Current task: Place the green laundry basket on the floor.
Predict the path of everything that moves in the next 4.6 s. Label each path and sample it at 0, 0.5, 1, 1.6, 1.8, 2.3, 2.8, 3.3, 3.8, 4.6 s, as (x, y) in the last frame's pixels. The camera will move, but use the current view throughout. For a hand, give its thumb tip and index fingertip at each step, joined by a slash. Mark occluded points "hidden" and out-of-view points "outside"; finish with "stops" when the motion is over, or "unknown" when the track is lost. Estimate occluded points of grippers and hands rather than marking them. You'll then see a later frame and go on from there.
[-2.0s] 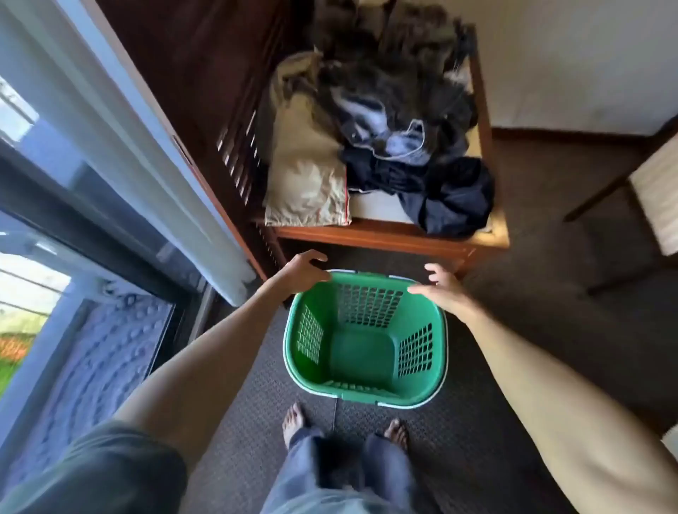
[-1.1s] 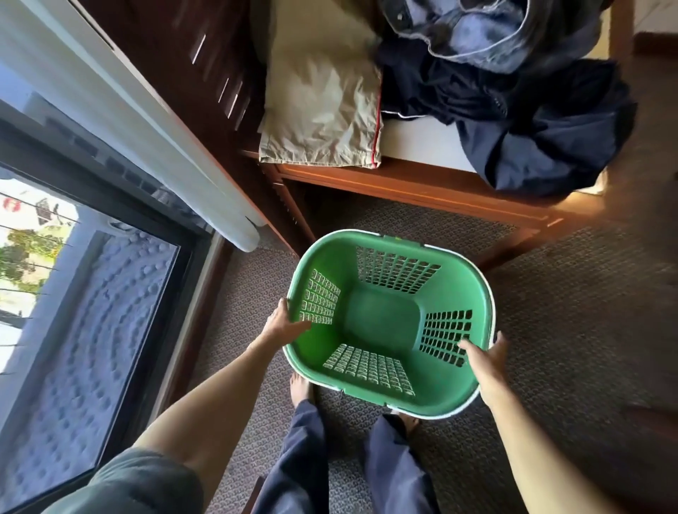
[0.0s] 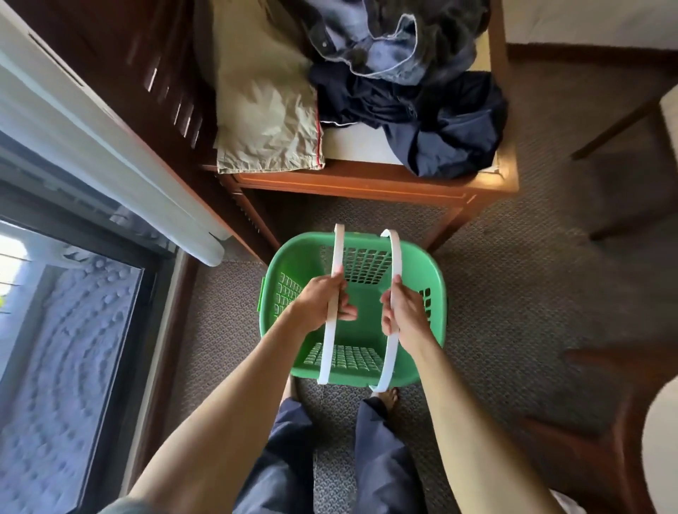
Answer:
green laundry basket: (353, 312) (424, 380) (656, 387) outside outside outside outside outside outside outside
left hand: (344, 269)/(345, 289) (430, 292)/(441, 314) (628, 287)/(633, 316) outside outside outside outside outside outside outside
right hand: (395, 276)/(382, 302) (509, 329)/(489, 342) outside outside outside outside outside outside outside outside

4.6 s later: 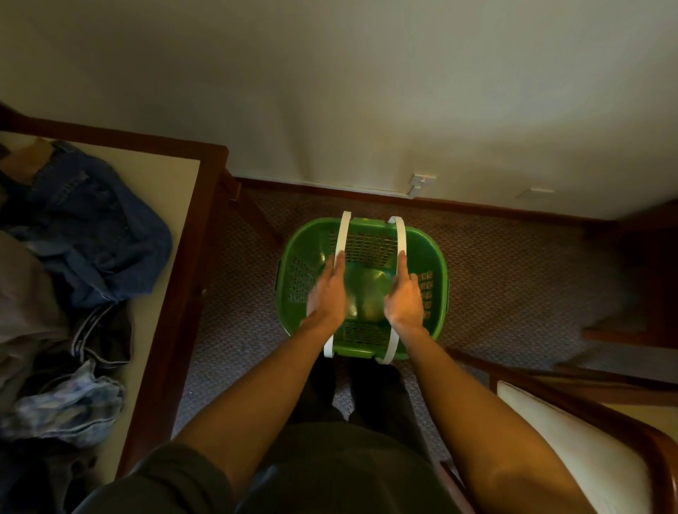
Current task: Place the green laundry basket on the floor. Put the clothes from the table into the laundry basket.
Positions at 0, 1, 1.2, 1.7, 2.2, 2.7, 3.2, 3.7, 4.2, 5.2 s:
green laundry basket: (363, 289) (365, 285) (364, 285) (341, 283) (341, 283) (341, 283) (341, 283) hidden hidden hidden
left hand: (336, 290)/(339, 249) (301, 270)/(277, 259) (302, 268)/(276, 258) (303, 285)/(287, 268) (117, 416)/(90, 399) outside outside outside outside outside
right hand: (393, 291)/(407, 250) (422, 293)/(454, 278) (422, 292)/(454, 277) (344, 281)/(367, 256) (157, 383)/(156, 341) outside outside outside outside outside

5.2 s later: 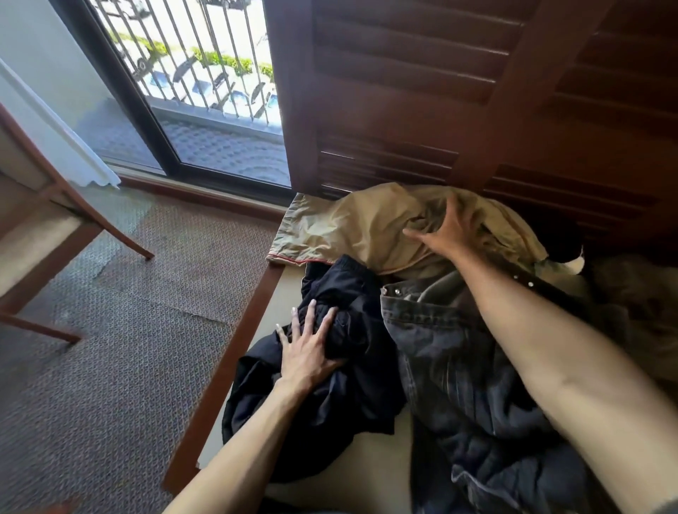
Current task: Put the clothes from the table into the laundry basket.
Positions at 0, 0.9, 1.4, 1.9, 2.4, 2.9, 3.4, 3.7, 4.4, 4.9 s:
khaki pants with red stripe: (397, 225) (450, 318) (517, 360) (526, 364) (507, 378) (507, 382) (468, 366) (470, 372) (438, 370) (430, 363)
dark navy pants: (318, 360) (300, 388) (300, 388) (300, 388) (300, 388) (300, 388) (300, 388) (300, 388) (300, 388) (313, 375)
left hand: (350, 360)/(332, 306) (474, 355)/(450, 300) (526, 397)/(534, 401) (533, 377)/(499, 331) (504, 375)/(490, 377) (516, 459)/(522, 407) (441, 426)/(446, 399) (514, 444)/(528, 364) (370, 418)/(353, 343) (340, 387)/(330, 345)
right hand: (401, 229)/(452, 191) (447, 415)/(469, 397) (529, 441)/(536, 422) (556, 408)/(661, 410) (552, 413)/(585, 378) (600, 428)/(644, 407) (462, 458)/(444, 422) (446, 477)/(434, 452) (407, 448)/(442, 353) (397, 416)/(418, 350)

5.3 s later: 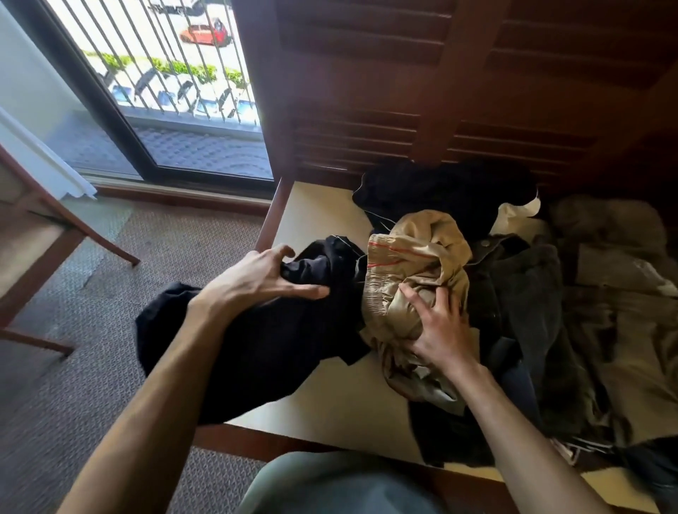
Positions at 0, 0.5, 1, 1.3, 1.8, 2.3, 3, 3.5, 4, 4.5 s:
khaki pants with red stripe: (418, 302) (417, 297) (422, 325) (427, 377) outside outside outside outside hidden hidden
dark navy pants: (265, 334) (302, 323) (281, 350) (286, 368) (388, 491) outside outside outside outside outside
left hand: (325, 291)/(299, 256) (341, 318)/(335, 280) (291, 342)/(272, 316) (301, 364)/(290, 336) outside outside outside outside outside outside
right hand: (401, 345)/(405, 283) (393, 333)/(406, 282) (413, 340)/(436, 305) (419, 401)/(450, 368) outside unknown

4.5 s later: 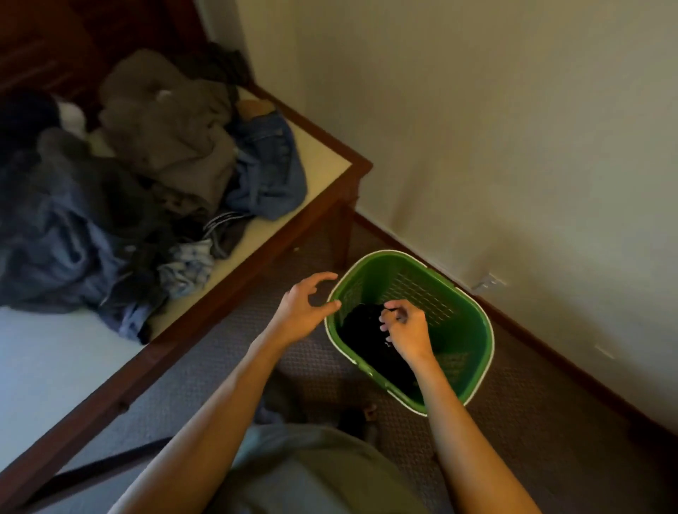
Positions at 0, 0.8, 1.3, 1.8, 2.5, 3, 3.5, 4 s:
dark grey denim jacket: (74, 233) (17, 232) outside outside outside outside outside outside
blue and white plaid shorts: (186, 267) (186, 267) (186, 267) (186, 267) (155, 264) (104, 225) (107, 263) (97, 285)
left hand: (339, 301)/(338, 274) outside/(7, 214) (31, 228)/(4, 219) outside (39, 261)/outside outside (44, 238)/(16, 231) (13, 282)/(21, 262)
right hand: (385, 313)/(382, 310) (76, 235)/(125, 192) (17, 261)/(13, 255) outside (101, 252)/(94, 254) (78, 180)/(62, 178) (85, 253)/(76, 263) (118, 293)/(138, 265)

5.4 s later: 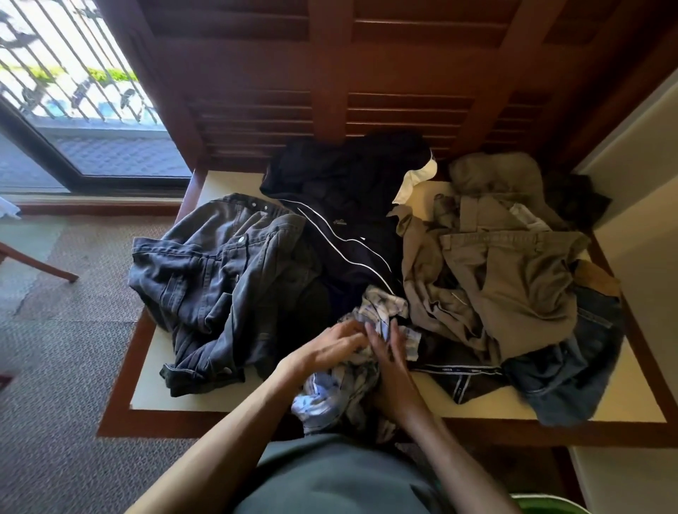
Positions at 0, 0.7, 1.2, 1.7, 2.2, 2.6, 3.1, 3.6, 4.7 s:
dark grey denim jacket: (222, 286) (215, 282) (199, 277) (215, 268) (207, 284) (340, 477) outside outside outside
blue and white plaid shorts: (355, 366) (343, 327) (328, 331) (331, 325) (346, 352) outside outside outside outside
left hand: (369, 341)/(370, 344) (283, 314)/(257, 261) (289, 291)/(257, 238) (290, 286)/(284, 248) (264, 284)/(264, 242) (379, 361)/(381, 294) outside outside outside/(524, 486)
right hand: (354, 379)/(371, 324) (343, 368)/(344, 353) (303, 333)/(321, 301) (313, 326)/(336, 305) (364, 337)/(365, 354) outside outside outside outside

